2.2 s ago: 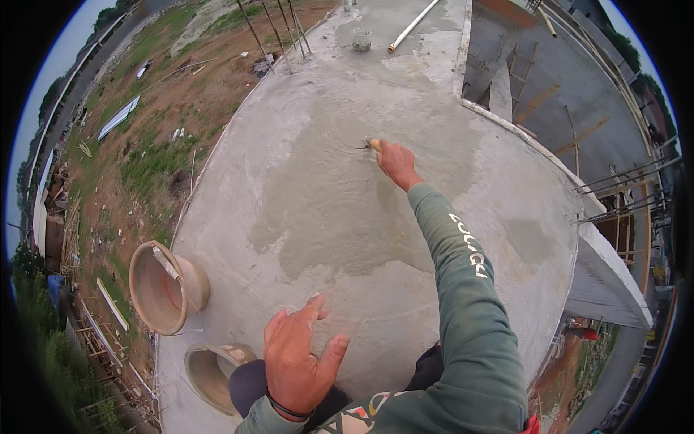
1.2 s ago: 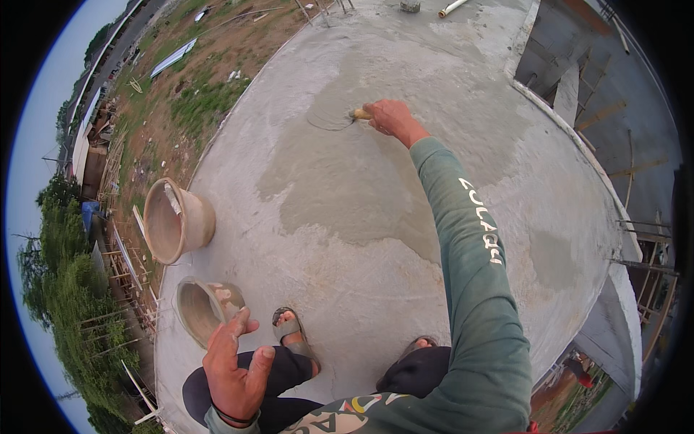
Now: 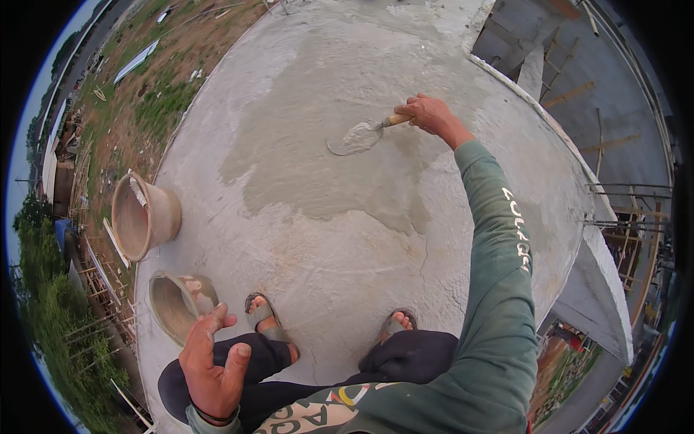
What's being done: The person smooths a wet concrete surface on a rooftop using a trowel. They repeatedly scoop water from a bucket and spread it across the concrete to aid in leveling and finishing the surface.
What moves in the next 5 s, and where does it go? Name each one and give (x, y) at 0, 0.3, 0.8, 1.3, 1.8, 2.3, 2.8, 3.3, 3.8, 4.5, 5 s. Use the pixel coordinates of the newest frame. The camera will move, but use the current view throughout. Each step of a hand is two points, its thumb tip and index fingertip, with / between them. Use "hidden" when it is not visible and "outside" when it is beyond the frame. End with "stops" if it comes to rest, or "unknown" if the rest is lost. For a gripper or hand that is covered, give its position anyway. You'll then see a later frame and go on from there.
round-bladed trowel with wooden handle: (371, 130) (412, 94) (449, 118) (430, 161) (415, 155) (428, 165) (353, 153) (348, 159) (397, 151) (420, 154) (421, 183)
left hand: (249, 344)/(220, 310) (253, 346)/(225, 311) (260, 353)/(233, 315) (269, 357)/(242, 315) (271, 356)/(243, 315) (273, 340)/(249, 300) (270, 341)/(249, 305) (275, 349)/(251, 311) (286, 350)/(264, 311) (304, 333)/(287, 292) (314, 322)/(305, 282)
right hand: (413, 122)/(399, 110) (443, 113)/(437, 98) (474, 146)/(473, 128) (471, 179)/(465, 160) (456, 170)/(451, 154) (469, 189)/(467, 173) (389, 133)/(378, 128) (384, 143)/(371, 136) (441, 145)/(430, 133) (457, 163)/(450, 150) (461, 187)/(454, 174)

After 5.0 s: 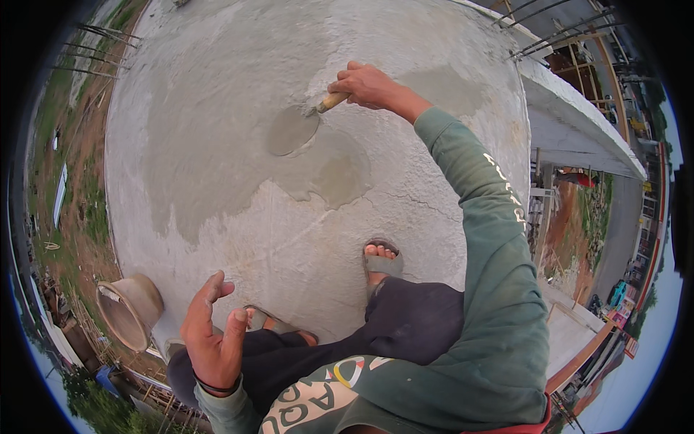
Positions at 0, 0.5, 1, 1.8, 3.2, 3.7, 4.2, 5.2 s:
round-bladed trowel with wooden handle: (307, 118) (228, 178) (296, 158) (403, 148) hidden (260, 208) (267, 188) (315, 164)
left hand: (241, 309)/(217, 277) (211, 217)/(189, 190) (257, 181)/(244, 148) (259, 170)/(250, 151) (227, 146)/(218, 130) (224, 153)/(218, 136) (246, 147)/(240, 127) (238, 163)/(233, 142)
right hand: (348, 96)/(333, 90) (253, 204)/(263, 194) (272, 207)/(284, 205) (406, 180)/(414, 173) (231, 209)/(243, 202) (269, 235)/(278, 234) (270, 214)/(280, 211) (308, 195)/(316, 197)

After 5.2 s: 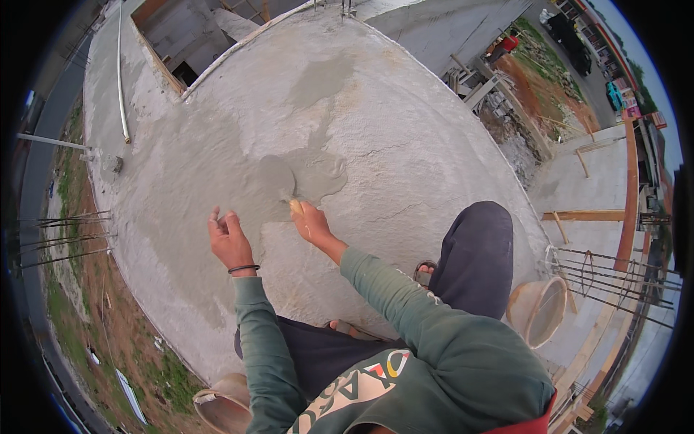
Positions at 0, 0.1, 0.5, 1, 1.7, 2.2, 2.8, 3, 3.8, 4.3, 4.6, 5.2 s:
round-bladed trowel with wooden handle: (283, 189) (282, 206) (312, 216) (340, 223) (367, 204) (276, 221) (296, 190) (287, 202) (319, 186) (340, 179) (341, 179) (383, 170)
cement-coated grey bucket with wire handle: hidden hidden hidden hidden hidden hidden hidden hidden (323, 404) (291, 399) (253, 376) (227, 214)
left hand: (228, 213)/(217, 206) (229, 212)/(218, 206) (237, 202)/(227, 197) (243, 198)/(232, 193) (242, 199)/(232, 194) (236, 202)/(223, 196) (205, 231)/(192, 226) (186, 310)/(172, 307) (332, 424)/(339, 412) (314, 418)/(314, 409) (278, 399)/(278, 388) (226, 263)/(225, 253)
right hand: (294, 212)/(302, 211) (300, 224)/(306, 222) (337, 228)/(342, 226) (365, 232)/(368, 228) (396, 211)/(396, 210) (294, 240)/(298, 232) (288, 216)/(297, 214) (298, 221)/(305, 218) (326, 210)/(333, 207) (337, 208)/(344, 206) (344, 201)/(351, 199) (408, 183)/(410, 180)

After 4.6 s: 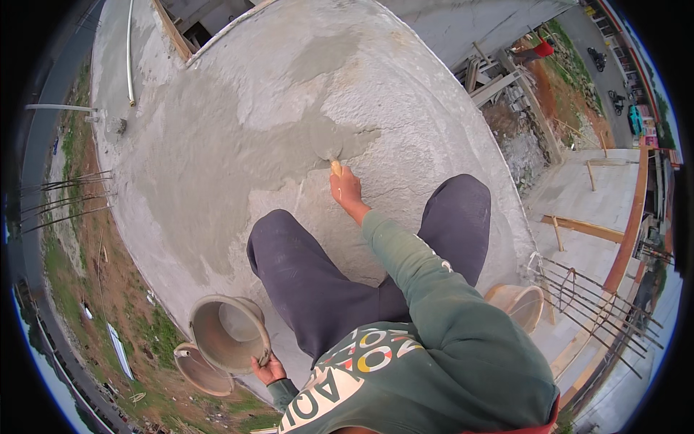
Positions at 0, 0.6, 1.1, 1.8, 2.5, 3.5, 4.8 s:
round-bladed trowel with wooden handle: (331, 154) (372, 151) (383, 146) (373, 150) (398, 138) (341, 131) (309, 147)
cement-coated grey bucket with wire handle: (230, 333) (218, 180) (300, 103) (321, 96) (250, 141) (243, 212) (222, 208)
left hand: (250, 358)/(252, 347) (212, 226)/(213, 217) (276, 132)/(268, 121) (293, 117)/(278, 95) (234, 178)/(233, 173) (241, 251)/(242, 245) (224, 249)/(221, 242)
right hand: (331, 176)/(338, 175) (395, 167)/(399, 164) (400, 171)/(405, 169) (385, 171)/(391, 170) (407, 169)/(411, 162) (365, 137)/(369, 136) (323, 169)/(329, 164)

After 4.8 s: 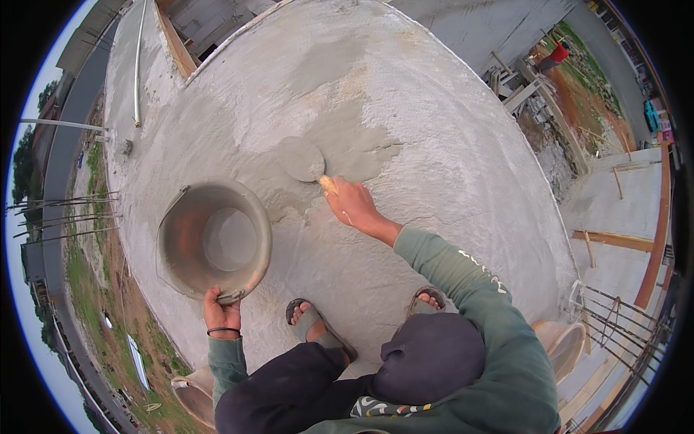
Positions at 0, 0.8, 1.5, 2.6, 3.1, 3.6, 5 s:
round-bladed trowel with wooden handle: (311, 169) (333, 172) (362, 178) (312, 182) (265, 207) (296, 179) (365, 178)
cement-coated grey bucket with wire handle: (215, 241) (239, 176) (271, 153) (222, 252) (210, 263) (216, 253) (233, 241)
left hand: (216, 287)/(214, 278) (228, 218)/(208, 202) (249, 192)/(233, 174) (215, 290)/(223, 283) (210, 297)/(217, 290) (209, 292)/(218, 286) (225, 286)/(227, 279)
right hand: (329, 196)/(337, 190) (358, 189)/(363, 187) (390, 201)/(389, 190) (326, 199)/(333, 200) (280, 226)/(285, 225) (304, 206)/(307, 201) (374, 213)/(376, 213)

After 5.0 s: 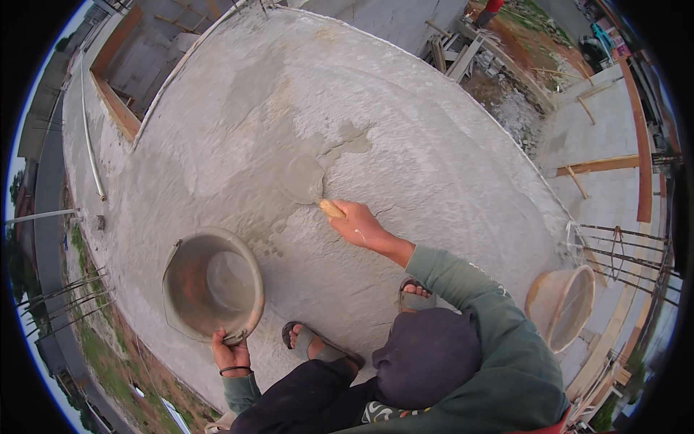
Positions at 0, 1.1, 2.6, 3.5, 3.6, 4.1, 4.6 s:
round-bladed trowel with wooden handle: (312, 191) (351, 199) (373, 171) (356, 170) (357, 169) (368, 152) (397, 122)
cement-coated grey bucket with wire handle: (214, 285) (225, 275) (226, 272) (269, 123) (271, 121) (290, 108) (247, 147)
left hand: (219, 329)/(219, 322) (225, 320)/(225, 313) (223, 317)/(223, 309) (245, 164)/(225, 143) (248, 159)/(226, 138) (263, 142)/(238, 120) (228, 194)/(217, 182)
right hand: (331, 222)/(335, 221) (395, 208)/(382, 201) (418, 180)/(409, 172) (382, 193)/(379, 193) (383, 190)/(379, 190) (392, 174)/(388, 173) (418, 151)/(421, 141)

